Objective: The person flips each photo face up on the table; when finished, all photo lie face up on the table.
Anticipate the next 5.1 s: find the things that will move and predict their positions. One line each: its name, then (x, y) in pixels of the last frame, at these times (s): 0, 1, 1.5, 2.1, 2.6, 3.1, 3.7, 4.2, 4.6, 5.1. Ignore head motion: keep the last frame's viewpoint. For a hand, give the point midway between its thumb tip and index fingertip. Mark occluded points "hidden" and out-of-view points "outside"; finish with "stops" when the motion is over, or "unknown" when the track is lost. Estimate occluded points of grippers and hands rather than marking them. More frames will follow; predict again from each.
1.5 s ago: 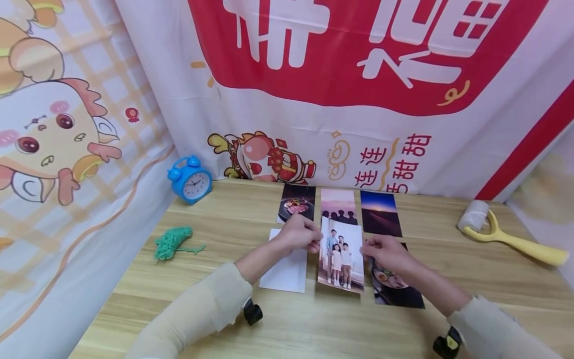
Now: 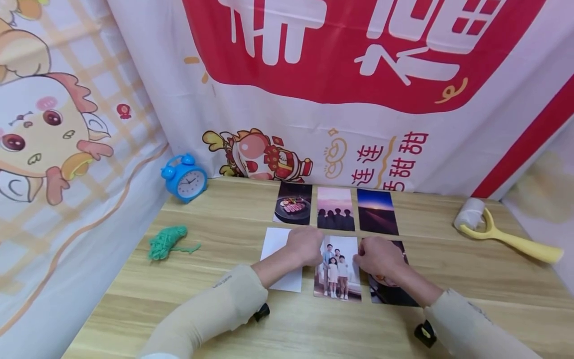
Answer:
left hand: (311, 256) (265, 245) (262, 254) stops
right hand: (353, 261) (297, 250) (294, 267) (290, 264) (290, 258) (289, 259) (289, 255) (289, 245) (282, 249) (295, 247)

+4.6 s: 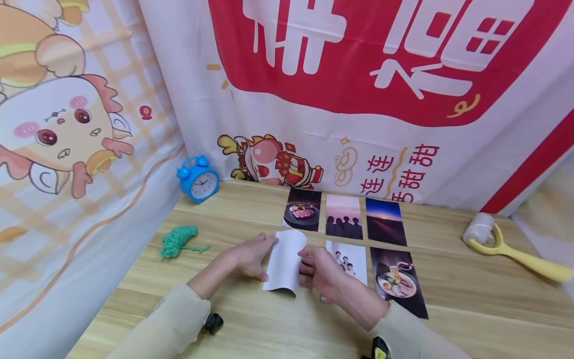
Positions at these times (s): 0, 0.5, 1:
right hand: (292, 254) (304, 252) unknown

